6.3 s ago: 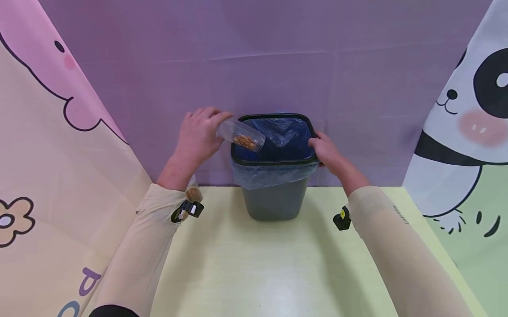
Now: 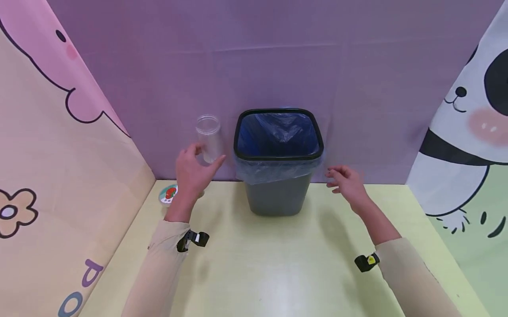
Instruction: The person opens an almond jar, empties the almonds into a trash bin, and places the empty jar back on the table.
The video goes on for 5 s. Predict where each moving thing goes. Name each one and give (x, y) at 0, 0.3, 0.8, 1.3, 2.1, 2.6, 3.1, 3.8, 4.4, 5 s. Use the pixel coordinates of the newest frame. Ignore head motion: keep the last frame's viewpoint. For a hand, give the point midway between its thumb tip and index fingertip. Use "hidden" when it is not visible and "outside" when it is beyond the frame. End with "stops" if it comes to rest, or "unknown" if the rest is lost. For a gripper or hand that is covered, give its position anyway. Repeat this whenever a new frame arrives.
clear plastic almond jar: (210, 139) (212, 151) (213, 162) (221, 173) (229, 181) (232, 185) (234, 186) (236, 188) stops
left hand: (209, 153) (210, 163) (213, 172) (221, 181) (228, 188) (230, 191) (231, 193) (233, 194) (233, 197) (231, 197)
right hand: (321, 171) (316, 194) (316, 217) (298, 237) (277, 256) (287, 258) (303, 248) (318, 237) (333, 226) (331, 229)

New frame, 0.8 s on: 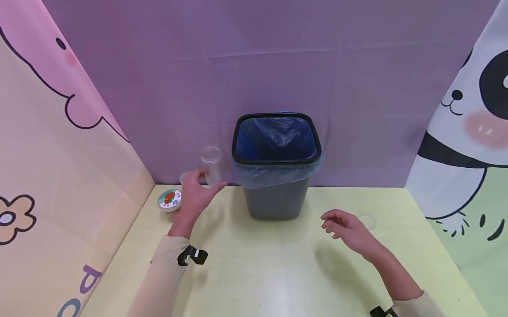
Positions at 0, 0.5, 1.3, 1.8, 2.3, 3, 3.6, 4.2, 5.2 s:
clear plastic almond jar: (211, 166) (219, 177) (228, 185) (231, 189) (233, 190) (235, 192) (235, 193) (233, 194) (229, 195)
left hand: (212, 176) (219, 185) (227, 192) (229, 195) (230, 197) (232, 198) (232, 200) (230, 201) (225, 202)
right hand: (315, 221) (296, 240) (276, 260) (286, 262) (302, 252) (317, 241) (332, 229) (330, 233) (328, 237)

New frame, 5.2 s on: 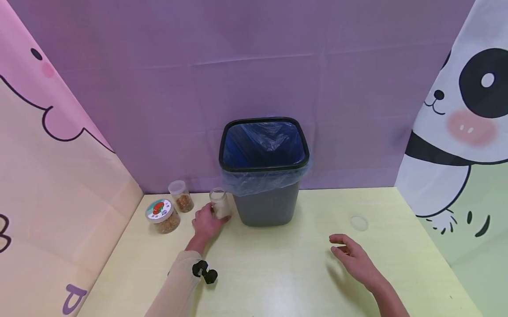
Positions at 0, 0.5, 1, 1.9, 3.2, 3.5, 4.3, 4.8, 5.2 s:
wide snack jar with fruit-label lid: (163, 216) (163, 216) (163, 216) (163, 216) (165, 213) (164, 213) (160, 213) (170, 217) (186, 226)
left hand: (216, 209) (206, 214) (192, 237) (150, 231) (161, 221) (161, 221) (160, 219) (167, 223) (180, 231)
right hand: (320, 241) (304, 246) (275, 258) (260, 263) (262, 238) (263, 240) (271, 238) (274, 236) (279, 237)

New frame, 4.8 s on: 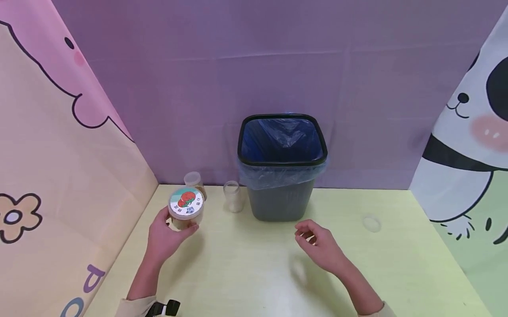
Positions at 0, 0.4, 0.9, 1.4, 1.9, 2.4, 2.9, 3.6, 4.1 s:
wide snack jar with fruit-label lid: (186, 208) (202, 217) (221, 223) (239, 226) (255, 230) (268, 234) (274, 239) (280, 246) (281, 246)
left hand: (183, 213) (196, 221) (211, 226) (229, 228) (244, 231) (255, 235) (261, 240) (265, 246) (266, 245)
right hand: (287, 231) (293, 233) (290, 229) (292, 229) (293, 232) (292, 236) (286, 236) (280, 246) (280, 245)

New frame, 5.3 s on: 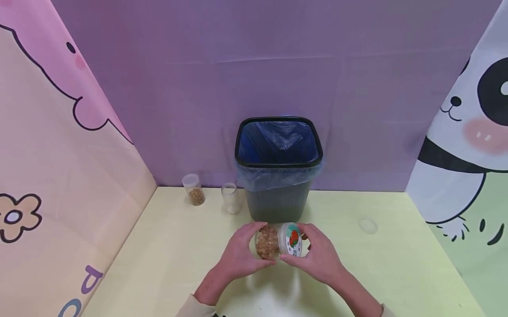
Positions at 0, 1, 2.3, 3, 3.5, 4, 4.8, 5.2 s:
wide snack jar with fruit-label lid: (279, 241) (281, 247) (277, 252) (275, 248) (275, 251) (275, 253) (275, 256) (274, 257)
left hand: (264, 242) (267, 245) (265, 249) (263, 248) (261, 250) (261, 251) stops
right hand: (278, 240) (282, 247) (277, 251) (279, 245) (277, 249) (281, 247) (280, 254) (280, 255)

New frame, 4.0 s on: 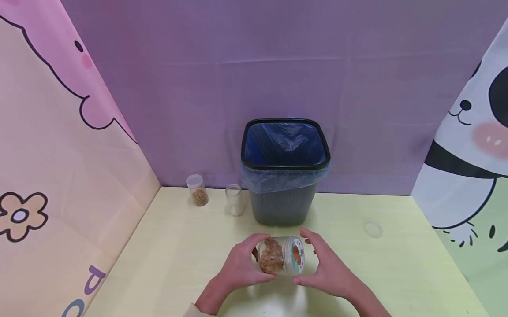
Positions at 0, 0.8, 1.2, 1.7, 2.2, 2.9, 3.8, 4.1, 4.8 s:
wide snack jar with fruit-label lid: (280, 255) (280, 259) (279, 260) (275, 260) (277, 261) (277, 261) (277, 264) (278, 266) (280, 268)
left hand: (266, 254) (266, 256) (266, 257) (262, 258) (263, 259) (263, 260) (263, 262) (264, 262) (267, 265)
right hand: (287, 250) (286, 257) (286, 258) (288, 250) (284, 255) (282, 260) (283, 257) (283, 262) (290, 257)

